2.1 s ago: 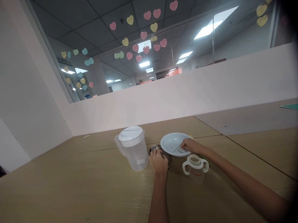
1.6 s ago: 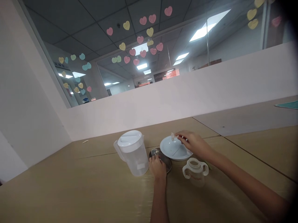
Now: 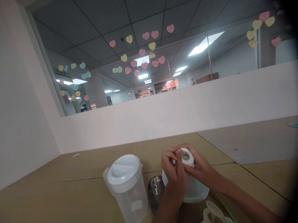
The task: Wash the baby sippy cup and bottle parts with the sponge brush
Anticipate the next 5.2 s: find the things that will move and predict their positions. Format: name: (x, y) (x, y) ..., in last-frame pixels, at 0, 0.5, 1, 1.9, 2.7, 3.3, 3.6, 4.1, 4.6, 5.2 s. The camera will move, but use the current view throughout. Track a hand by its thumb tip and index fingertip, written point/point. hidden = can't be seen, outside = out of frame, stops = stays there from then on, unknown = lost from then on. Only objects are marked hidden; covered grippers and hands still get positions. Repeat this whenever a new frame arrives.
clear sippy cup with white handles: (215, 216) (215, 216) outside (205, 220) (202, 218) (204, 220) (204, 222) (198, 216) stops
white screw collar ring: (187, 157) (195, 168) (215, 208) (210, 222) (212, 222) outside outside outside outside outside
clear silicone nipple with straw: (186, 157) (200, 176) (215, 197) (208, 209) (210, 209) (214, 214) (216, 219) (209, 213) (205, 215) (206, 215)
left hand: (176, 155)/(178, 161) (195, 179)/(201, 176) outside/(199, 198) outside/(198, 202) outside/(202, 214) outside/(208, 218) outside/(208, 215) outside/(200, 210) outside/(200, 212) outside/(198, 210)
right hand: (180, 161)/(176, 150) (190, 170)/(188, 165) (212, 202)/(207, 190) (220, 222)/(206, 201) (219, 211)/(207, 203) (224, 215)/(216, 208) outside outside outside outside

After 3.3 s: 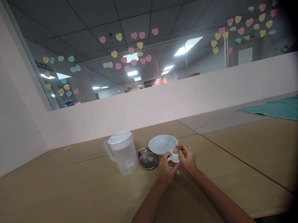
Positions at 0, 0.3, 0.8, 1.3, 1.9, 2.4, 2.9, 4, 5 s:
white screw collar ring: (175, 155) (175, 156) (172, 154) (169, 154) (169, 155) (171, 154) (170, 153) (170, 154) (168, 155)
clear silicone nipple with straw: (175, 151) (175, 151) (171, 149) (169, 150) (169, 150) (170, 149) (170, 150) (169, 150) (167, 150)
clear dome cap: (144, 154) (144, 154) (144, 154) (144, 154) (144, 154) (144, 154) (144, 154) (146, 153) (166, 148)
left hand: (179, 163)/(172, 154) (179, 163)/(172, 152) (175, 161)/(168, 152) (175, 161)/(168, 152) (173, 160)/(167, 153) (174, 160)/(168, 153) (173, 160)/(163, 146) (150, 157)/(146, 150) (166, 154)/(161, 144)
right hand: (179, 149)/(176, 148) (178, 152)/(177, 152) (174, 156)/(175, 153) (174, 160)/(173, 159) (175, 158)/(172, 155) (174, 154)/(173, 145) (170, 154)/(168, 149) (169, 156)/(170, 150) (166, 160)/(171, 143)

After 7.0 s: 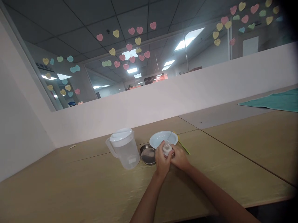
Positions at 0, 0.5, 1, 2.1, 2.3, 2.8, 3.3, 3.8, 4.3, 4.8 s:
white screw collar ring: (168, 151) (167, 152) (168, 151) (170, 149) (170, 149) (170, 151) (170, 151) (170, 150) (169, 148) (169, 143)
clear silicone nipple with straw: (167, 147) (167, 149) (167, 147) (170, 146) (170, 146) (169, 146) (169, 146) (170, 146) (170, 144) (170, 141)
clear dome cap: (167, 148) (167, 149) (159, 142) (159, 141) (161, 141) hidden hidden hidden hidden hidden
left hand: (171, 151)/(164, 142) (171, 153)/(164, 144) (161, 142)/(156, 140) (161, 148)/(163, 140) (162, 149)/(166, 144) (170, 151)/(170, 142) (174, 152)/(164, 142) (174, 153)/(163, 142) (172, 152)/(165, 142) (167, 147)/(165, 141)
right hand: (166, 154)/(168, 150) (166, 155)/(168, 151) (166, 155)/(166, 149) (167, 153)/(170, 149) (168, 153)/(170, 149) (168, 154)/(169, 148) (169, 153)/(170, 150) (169, 154)/(170, 141) (169, 154)/(169, 142) (168, 153)/(168, 144)

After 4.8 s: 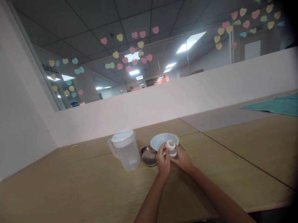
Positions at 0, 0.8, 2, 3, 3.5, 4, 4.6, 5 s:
white screw collar ring: (170, 145) (169, 139) (162, 140) (160, 146) (171, 151) (166, 147) (157, 148) hidden
clear silicone nipple with straw: (171, 142) (170, 137) (162, 137) (160, 143) (168, 146) (164, 144) hidden hidden
left hand: (168, 149)/(167, 143) (168, 143)/(163, 136) (164, 143)/(162, 137) (162, 147)/(158, 141) (172, 155)/(171, 146) (167, 150)/(164, 142) (159, 147)/(155, 142) (160, 148)/(158, 146)
right hand: (169, 154)/(170, 145) (170, 154)/(171, 144) (169, 153)/(171, 148) (169, 152)/(171, 142) (175, 151)/(173, 148) (169, 142)/(167, 145) (173, 140)/(173, 138) (174, 142)/(173, 139)

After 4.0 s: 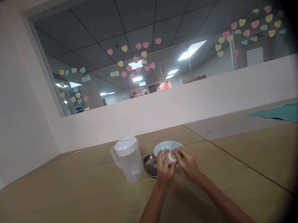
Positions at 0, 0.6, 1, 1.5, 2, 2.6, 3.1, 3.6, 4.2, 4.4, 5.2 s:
translucent pitcher with white lid: (129, 159) (129, 159) (129, 159) (128, 159) (131, 156) (140, 152) (140, 152) (145, 148) (152, 150) (149, 149) (132, 155)
white screw collar ring: (172, 157) (162, 157) hidden hidden hidden hidden hidden hidden hidden hidden hidden
left hand: (173, 160)/(169, 151) (164, 156)/(159, 150) (165, 157)/(163, 155) (142, 156)/(123, 158) (140, 157)/(121, 158) (146, 160)/(138, 151) (146, 159)/(138, 150) (151, 158)/(135, 151) (154, 161)/(146, 152) (153, 160)/(140, 152) (141, 157)/(122, 159)
right hand: (174, 152)/(172, 154) (179, 149)/(179, 146) (180, 150)/(179, 147) (192, 156)/(187, 152) (182, 159)/(180, 162) (182, 158)/(181, 165) (181, 158)/(181, 164) (181, 159)/(179, 163) (180, 159)/(178, 163) (180, 159)/(178, 163) (183, 155)/(182, 159)

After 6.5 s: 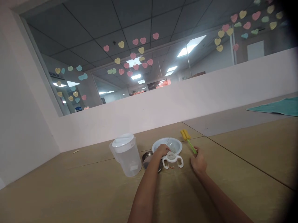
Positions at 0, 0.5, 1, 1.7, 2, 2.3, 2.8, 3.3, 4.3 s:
clear silicone nipple with straw: hidden hidden hidden (159, 138) (153, 132) (148, 135) (148, 153) (149, 168) hidden
yellow sponge brush with green handle: (189, 142) (190, 143) (190, 142) (175, 140) (173, 146) (175, 144) (176, 144) (176, 145) (183, 143)
left hand: (171, 152)/(170, 151) (173, 149)/(171, 147) (170, 146)/(168, 144) (160, 140)/(163, 141) (155, 133)/(157, 133) (149, 134)/(150, 135) (148, 153)/(149, 155) (149, 160)/(151, 159) (162, 148)/(163, 146)
right hand: (195, 156)/(195, 148) (195, 156)/(194, 148) (195, 155)/(195, 149) (184, 148)/(182, 146) (184, 151)/(182, 150) (185, 150)/(183, 149) (186, 150)/(184, 150) (185, 151)/(183, 151) (191, 150)/(191, 151)

